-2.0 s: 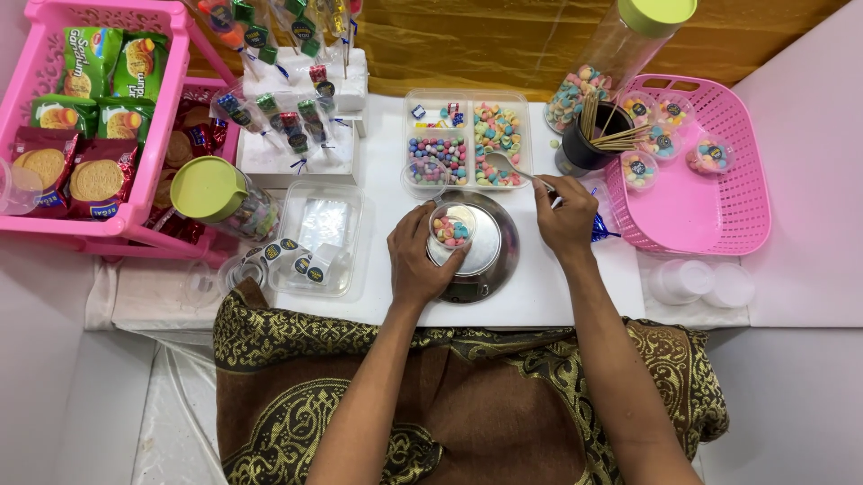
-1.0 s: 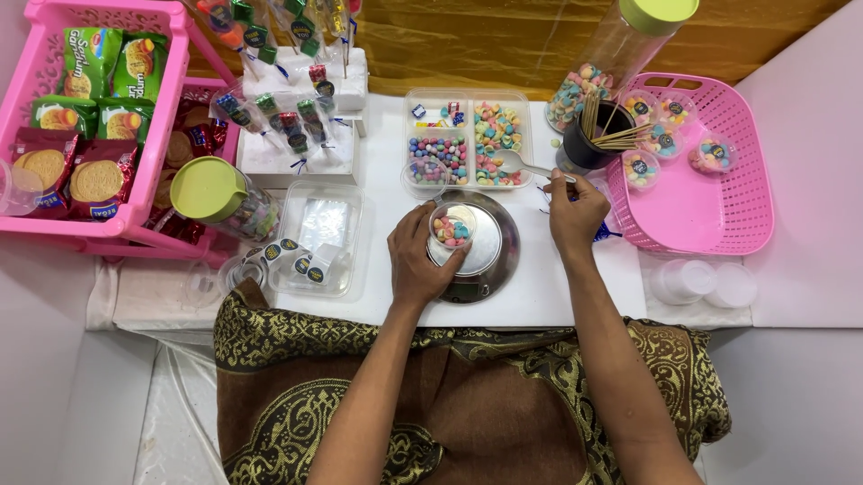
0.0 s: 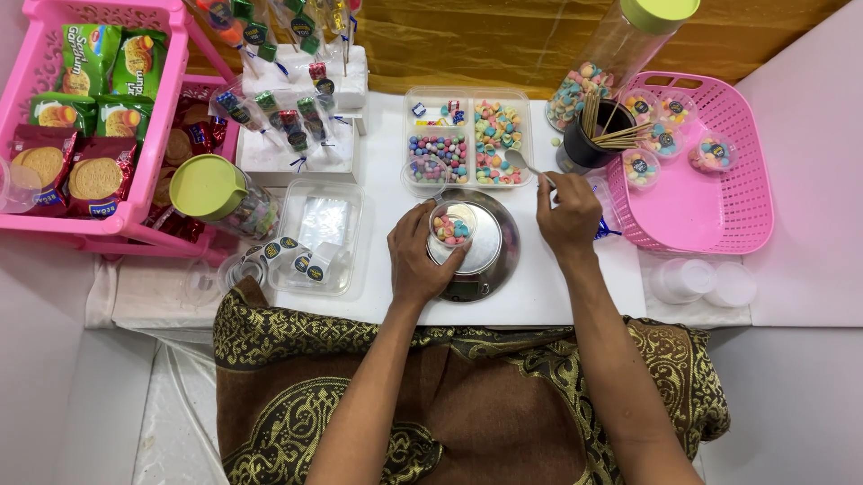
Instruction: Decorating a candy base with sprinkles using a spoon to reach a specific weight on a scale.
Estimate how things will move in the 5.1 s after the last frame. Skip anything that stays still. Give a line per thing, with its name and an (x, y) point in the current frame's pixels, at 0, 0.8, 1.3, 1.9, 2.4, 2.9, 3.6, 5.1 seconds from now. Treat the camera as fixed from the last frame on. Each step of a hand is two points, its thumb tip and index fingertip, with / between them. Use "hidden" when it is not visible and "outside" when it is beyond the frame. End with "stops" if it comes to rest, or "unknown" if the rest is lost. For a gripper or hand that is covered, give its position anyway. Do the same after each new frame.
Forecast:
right hand: (544, 174)/(546, 177) (547, 178)/(541, 183) (548, 178)/(542, 180) (550, 179)/(544, 182) (561, 177)/(551, 181) (558, 179)/(550, 183) (553, 180)/(546, 185) (557, 168)/(558, 170)

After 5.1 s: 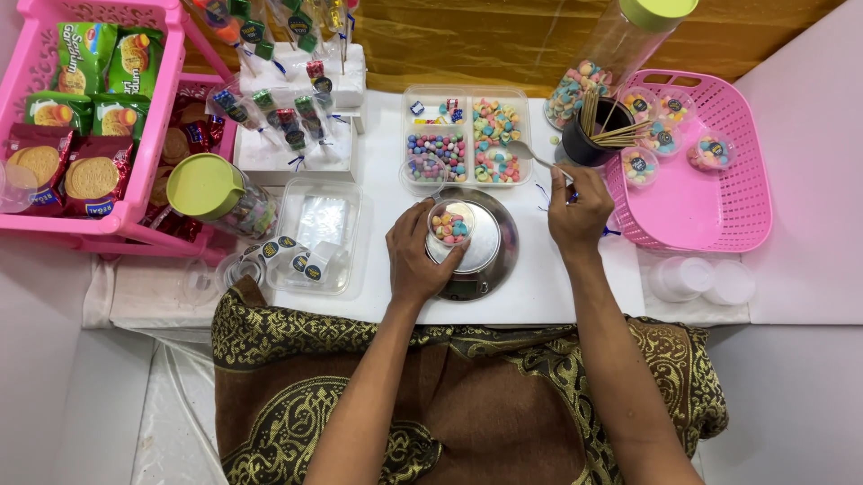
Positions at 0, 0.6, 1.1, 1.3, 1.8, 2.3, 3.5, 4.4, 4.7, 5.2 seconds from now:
metal spoon: (539, 160) (519, 169) (524, 165) (520, 166) stops
right hand: (556, 167)/(557, 169) (531, 178)/(531, 177) (543, 173)/(536, 181) (540, 174)/(534, 181) (538, 177)/(532, 180) (538, 175)/(538, 173) (542, 178)/(533, 183) (541, 176)/(538, 173) (546, 169)/(539, 180) (541, 172)/(538, 184)

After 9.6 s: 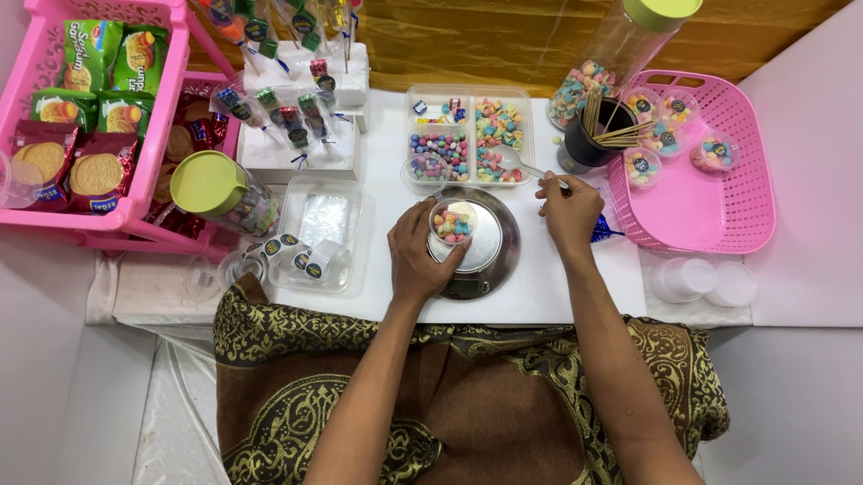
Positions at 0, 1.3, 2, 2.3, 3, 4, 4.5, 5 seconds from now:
metal spoon: (527, 168) (517, 178) (488, 201) (508, 178) (524, 171) (532, 168) (537, 164) (514, 186)
right hand: (549, 179)/(541, 185) (551, 171)/(540, 183) (515, 193)/(512, 201) (537, 179)/(531, 186) (542, 172)/(540, 179) (559, 171)/(549, 180) (570, 167)/(557, 175) (547, 177)/(541, 186)

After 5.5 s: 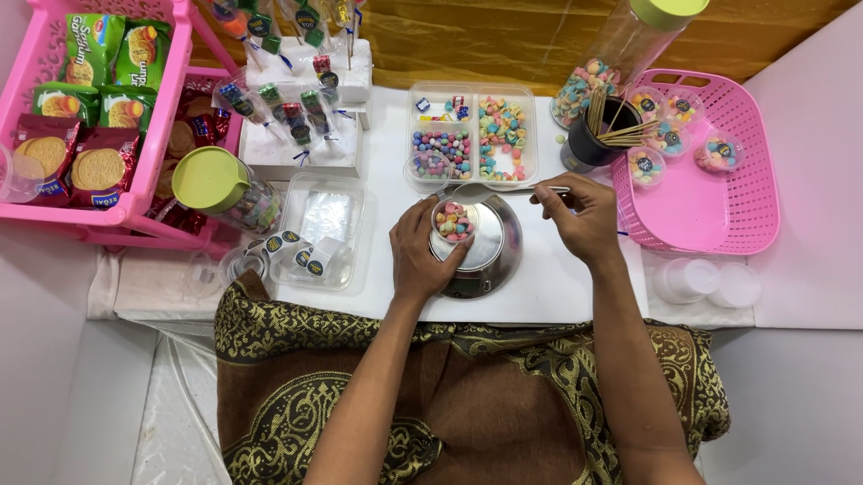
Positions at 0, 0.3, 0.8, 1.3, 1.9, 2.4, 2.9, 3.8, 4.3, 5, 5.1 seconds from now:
metal spoon: (510, 191) (494, 202) (553, 155) (530, 158) (524, 169) (536, 162) (531, 167) (542, 163) (497, 203) stops
right hand: (534, 188)/(530, 192) (518, 194)/(518, 199) (568, 163)/(566, 156) (543, 173)/(542, 166) (544, 174)/(538, 180) (563, 170)/(552, 175) (556, 173)/(547, 177) (575, 165)/(561, 173) (524, 197)/(521, 200) (519, 202)/(516, 195) (524, 196)/(519, 194)

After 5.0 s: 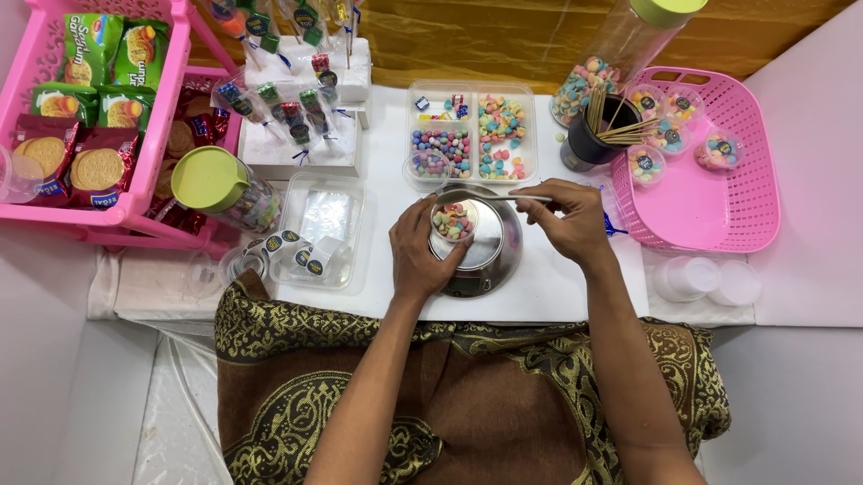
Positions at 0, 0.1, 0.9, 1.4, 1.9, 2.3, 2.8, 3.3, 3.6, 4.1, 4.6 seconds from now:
metal spoon: (496, 198) (499, 197) (536, 156) (524, 166) (527, 165) (524, 167) (528, 170) (523, 172) (527, 170) (509, 181) (501, 187)
right hand: (518, 201)/(515, 194) (523, 195)/(518, 193) (561, 167)/(553, 170) (543, 174)/(539, 176) (551, 172)/(539, 181) (547, 175)/(537, 183) (552, 175)/(540, 183) (546, 178)/(536, 185) (551, 178)/(541, 182) (542, 178)/(534, 186) (530, 192)/(525, 188)

